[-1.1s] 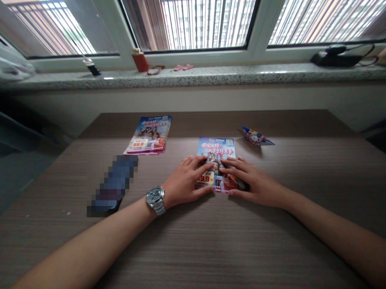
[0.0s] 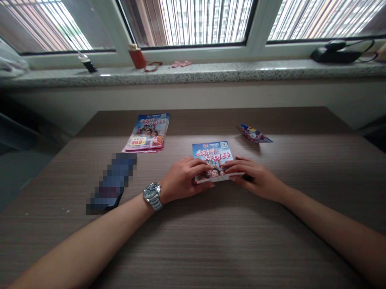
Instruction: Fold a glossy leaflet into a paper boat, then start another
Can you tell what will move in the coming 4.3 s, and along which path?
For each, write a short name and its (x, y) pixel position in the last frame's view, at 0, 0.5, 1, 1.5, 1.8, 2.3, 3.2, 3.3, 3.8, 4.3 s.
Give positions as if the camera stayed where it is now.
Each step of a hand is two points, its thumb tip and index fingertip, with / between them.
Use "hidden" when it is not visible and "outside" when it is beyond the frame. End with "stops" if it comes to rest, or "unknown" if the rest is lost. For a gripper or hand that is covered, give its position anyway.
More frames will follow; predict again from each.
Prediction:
glossy colorful leaflet: (215, 165) (216, 165) (215, 166) (215, 167) (215, 169) (217, 174) stops
left hand: (213, 185)/(214, 171) (208, 177)/(208, 171) (210, 176)/(213, 162) (209, 178)/(211, 160) (208, 178)/(212, 163) (209, 179)/(211, 167) (208, 175)/(207, 159) (208, 175)/(207, 159) (208, 174)/(206, 163) (207, 168)/(205, 163)
right hand: (233, 180)/(225, 176) (234, 176)/(229, 168) (231, 173)/(227, 158) (230, 176)/(224, 165) (231, 174)/(225, 169) (229, 177)/(224, 161) (228, 175)/(223, 160) (228, 174)/(223, 160) (227, 172)/(225, 163) (228, 169)/(228, 161)

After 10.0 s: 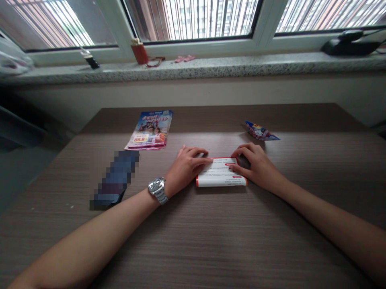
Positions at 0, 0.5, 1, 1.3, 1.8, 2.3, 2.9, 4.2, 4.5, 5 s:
glossy colorful leaflet: (220, 173) (220, 172) (221, 172) (221, 172) (219, 173) (219, 174) (219, 173) (222, 163) stops
left hand: (206, 165)/(214, 163) (205, 165)/(213, 162) (206, 165)/(214, 163) (206, 165)/(214, 163) (206, 165)/(214, 162) (206, 164)/(214, 162) (205, 164)/(214, 160) (218, 192)/(226, 174) (218, 199)/(225, 175) (217, 202)/(221, 174)
right hand: (231, 166)/(233, 159) (231, 165)/(233, 159) (235, 160)/(232, 158) (240, 160)/(228, 154) (223, 194)/(217, 165) (223, 201)/(218, 166) (222, 201)/(217, 165) (229, 174)/(221, 155) stops

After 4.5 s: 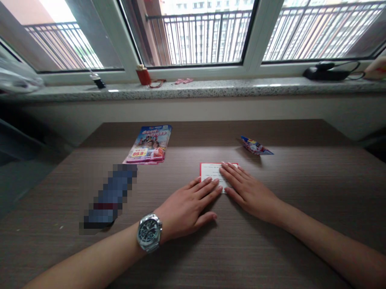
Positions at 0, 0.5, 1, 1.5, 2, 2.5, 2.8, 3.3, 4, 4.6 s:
glossy colorful leaflet: (220, 178) (220, 178) (220, 178) (220, 179) (209, 174) (216, 179) (216, 180) (216, 179) (217, 180) (217, 183)
left hand: (217, 217)/(224, 190) (216, 220)/(220, 189) (208, 218)/(207, 196) (216, 215)/(219, 194) (224, 215)/(224, 190) (226, 228)/(234, 205) (228, 231)/(235, 206) (229, 232)/(236, 207) (228, 230)/(236, 205) (224, 215)/(236, 198)
right hand: (226, 190)/(219, 170) (228, 190)/(219, 169) (228, 189)/(220, 170) (228, 190)/(219, 170) (230, 186)/(221, 177) (231, 184)/(228, 178) (233, 185)/(231, 186) (234, 177)/(234, 177) (235, 160)/(236, 163) (231, 171)/(233, 173)

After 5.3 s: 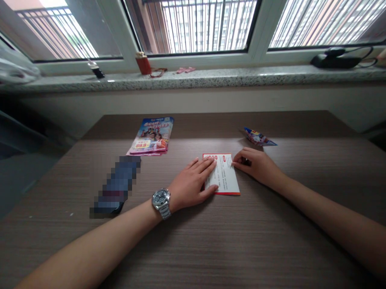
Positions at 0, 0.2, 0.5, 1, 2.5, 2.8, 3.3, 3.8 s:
right hand: (234, 163)/(235, 164) (235, 168)/(237, 169) (238, 180)/(240, 181) (241, 192)/(242, 193) (238, 190)/(228, 178) (238, 192)/(229, 178) (238, 195)/(228, 180) (238, 193)/(229, 182)

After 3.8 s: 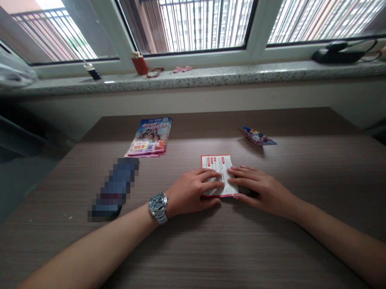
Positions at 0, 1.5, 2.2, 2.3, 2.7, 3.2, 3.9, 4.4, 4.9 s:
left hand: (220, 201)/(225, 187) (215, 186)/(220, 184) (213, 178)/(215, 160) (214, 178)/(215, 163) (214, 179)/(217, 169) (216, 182)/(217, 171) (216, 179)/(218, 172) (216, 178)/(211, 172) (215, 178)/(210, 171)
right hand: (237, 194)/(228, 183) (241, 186)/(237, 187) (239, 185)/(238, 187) (238, 185)/(239, 186) (239, 185)/(228, 173) (236, 182)/(230, 182) (232, 178)/(231, 172) stops

